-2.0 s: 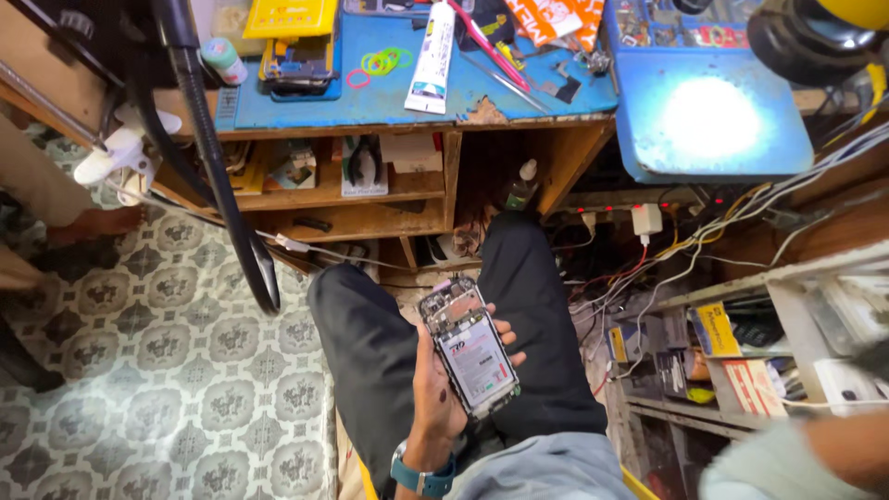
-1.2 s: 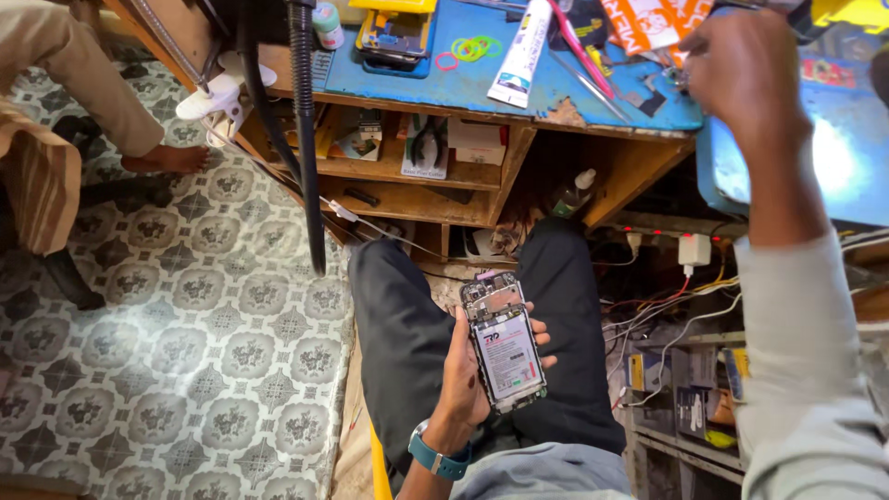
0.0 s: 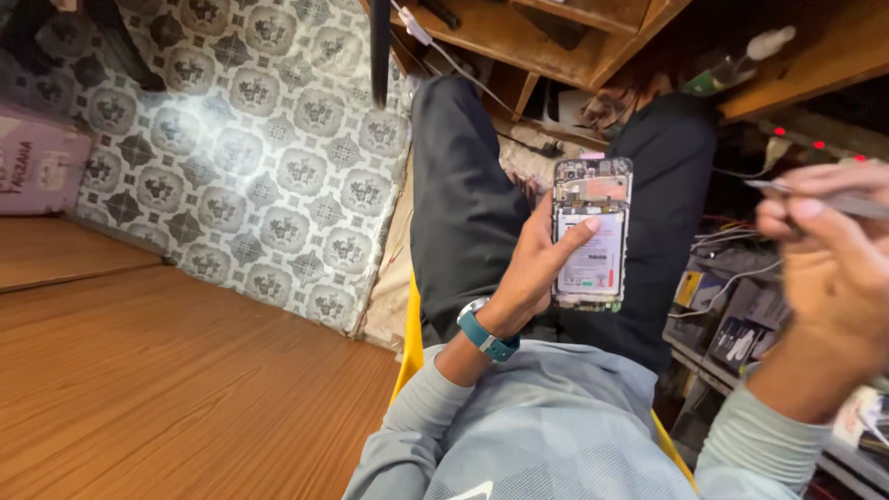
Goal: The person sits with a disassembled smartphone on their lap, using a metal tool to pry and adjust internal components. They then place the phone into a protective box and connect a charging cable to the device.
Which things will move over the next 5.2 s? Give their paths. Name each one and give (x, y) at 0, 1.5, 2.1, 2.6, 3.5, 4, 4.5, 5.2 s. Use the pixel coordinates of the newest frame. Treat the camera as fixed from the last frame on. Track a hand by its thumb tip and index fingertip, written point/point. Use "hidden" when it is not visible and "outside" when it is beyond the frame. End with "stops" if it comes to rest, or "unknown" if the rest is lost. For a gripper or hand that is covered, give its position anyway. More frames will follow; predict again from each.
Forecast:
metal tweezers: (831, 201) (712, 216) (743, 199) (745, 217) (625, 238) (737, 213) (716, 226) (685, 227)
left hand: (595, 221)/(594, 188) (595, 223)/(601, 197) (596, 233)/(600, 202) (580, 209)/(598, 194) (581, 212)/(587, 198) (578, 203)/(585, 195) (589, 211)/(584, 198) (596, 224)/(578, 206)
right hand: (800, 202)/(800, 199) (687, 201)/(686, 192) (703, 187)/(700, 181) (724, 205)/(711, 200) (599, 225)/(626, 230) (734, 205)/(716, 196) (677, 202)/(687, 190) (647, 199)/(659, 191)

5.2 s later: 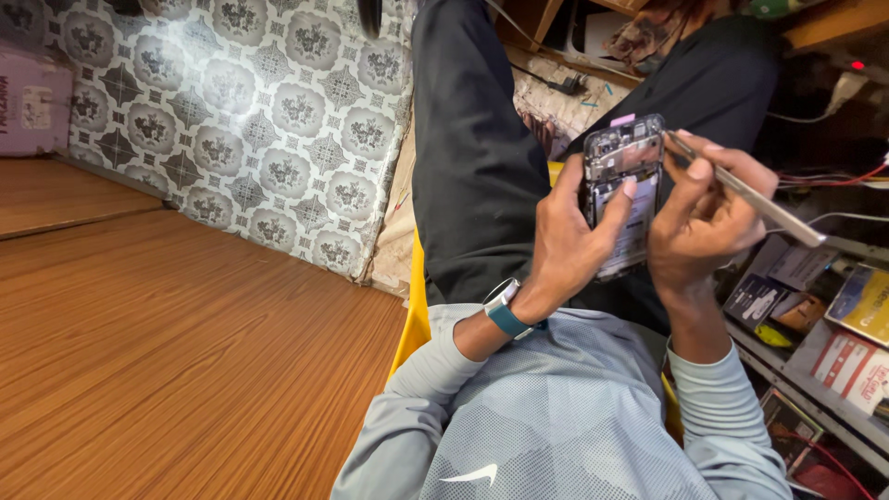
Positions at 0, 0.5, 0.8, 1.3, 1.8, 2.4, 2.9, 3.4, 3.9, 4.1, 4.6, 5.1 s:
disassembled smartphone: (622, 196) (631, 196) (632, 210) (624, 236) (623, 232) (618, 239) (615, 238) (616, 253) (613, 251) (608, 255) (614, 262) (622, 272)
metal tweezers: (746, 192) (797, 140) (804, 159) (797, 175) (795, 202) (793, 164) (780, 197) (785, 183) (775, 217) (769, 174) (757, 129) (714, 132)
left hand: (630, 185)/(609, 161) (628, 193)/(622, 154) (624, 195)/(622, 140) (629, 225)/(644, 148) (623, 225)/(650, 144) (621, 227)/(638, 160) (626, 228)/(643, 154) (629, 239)/(650, 171) (625, 239)/(647, 168) (617, 251)/(648, 182) (636, 245)/(646, 223) (638, 255)/(658, 223)
right hand: (700, 155)/(717, 145) (762, 132)/(751, 130) (779, 148)/(778, 143) (746, 165)/(751, 158) (732, 169)/(738, 166) (741, 165)/(739, 163) (712, 166)/(716, 163) (730, 167)/(725, 161) (697, 182)/(700, 182) (707, 179)/(708, 178) (721, 157)/(700, 148) (706, 144)/(685, 138)

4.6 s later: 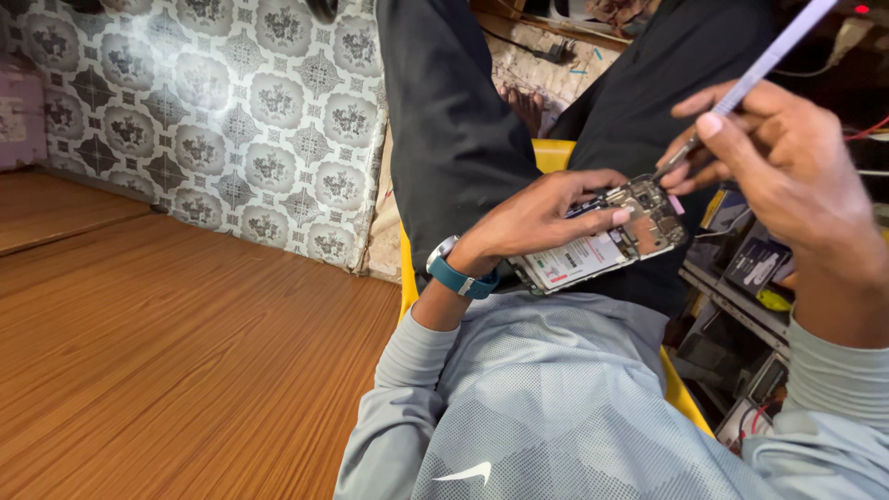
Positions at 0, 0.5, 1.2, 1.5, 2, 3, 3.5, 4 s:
disassembled smartphone: (600, 239) (610, 249) (613, 184) (599, 180) (598, 162) (637, 96) (619, 91) (601, 81)
metal tweezers: (746, 86) (701, 92) (808, 179) (772, 190) (755, 153) (811, 86) (709, 146) (656, 155)
left hand: (622, 220)/(633, 195) (624, 231)/(646, 194) (608, 160)/(613, 128) (608, 152)/(611, 129) (586, 136)/(596, 116) (586, 60)/(640, 60) (614, 66)/(624, 57) (600, 51)/(611, 47)
right hand: (708, 120)/(686, 111) (693, 106)/(671, 101) (784, 166)/(794, 159) (732, 166)/(737, 145) (741, 133)/(728, 122) (802, 68)/(794, 50) (680, 111)/(688, 96) (628, 109)/(635, 105)

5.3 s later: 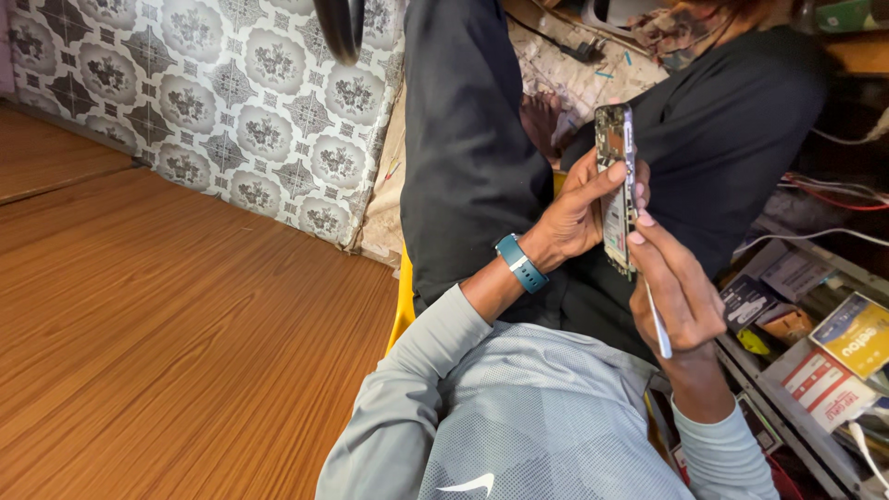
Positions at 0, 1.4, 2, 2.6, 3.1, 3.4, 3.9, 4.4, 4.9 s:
disassembled smartphone: (618, 192) (622, 192) (625, 194) (623, 196) (622, 195) (627, 194) (631, 191) (685, 268) (705, 249)
metal tweezers: (650, 294) (663, 288) (657, 295) (666, 296) (669, 293) (668, 293) (705, 288) (796, 268) (845, 299)
left hand: (625, 162)/(630, 156) (630, 160)/(638, 152) (635, 165)/(643, 157) (634, 170)/(643, 155) (631, 166)/(639, 155) (639, 162)/(645, 155) (636, 160)/(649, 146) (671, 297)/(713, 228) (670, 270)/(685, 242)
right hand: (637, 237)/(637, 232) (650, 232)/(650, 228) (645, 238)/(648, 231) (647, 243)/(653, 237) (654, 239)/(655, 232) (659, 233)/(656, 226) (692, 245)/(704, 222) (744, 270)/(755, 254) (834, 304)/(838, 280)

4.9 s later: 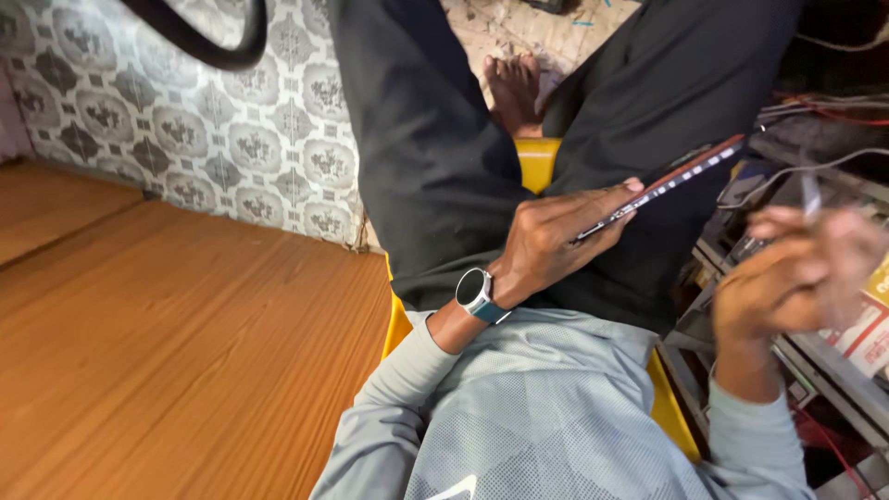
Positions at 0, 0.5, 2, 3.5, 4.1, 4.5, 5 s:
disassembled smartphone: (658, 189) (658, 219) (665, 210) (664, 203) stops
metal tweezers: (817, 222) (739, 299) (719, 295) (690, 327) (669, 326) (676, 325) (719, 326)
left hand: (627, 218)/(634, 185) (629, 246)/(629, 222) (628, 248)/(636, 221) stops
right hand: (803, 230)/(809, 201) (729, 274)/(726, 247) (705, 275)/(694, 254) (665, 291)/(664, 272) (655, 271)/(652, 276) (665, 268)/(658, 275) (671, 276)/(671, 274)

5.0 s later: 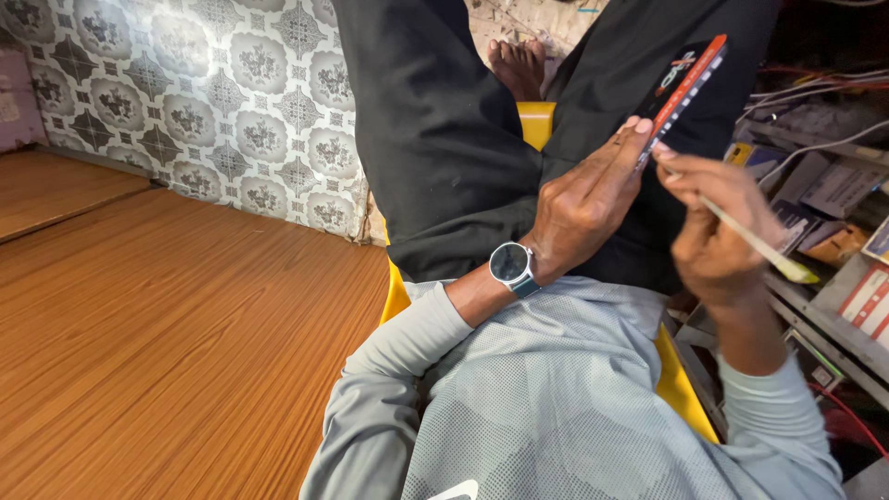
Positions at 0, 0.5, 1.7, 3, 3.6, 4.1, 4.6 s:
metal tweezers: (736, 226) (693, 241) (690, 239) (653, 245) (690, 234) (662, 243) (640, 237)
right hand: (684, 178)/(683, 177) (671, 184)/(665, 184) (669, 177)/(667, 182) (646, 177)/(643, 180) (670, 182)/(669, 181) (650, 178)/(651, 181) (643, 176)/(640, 172)

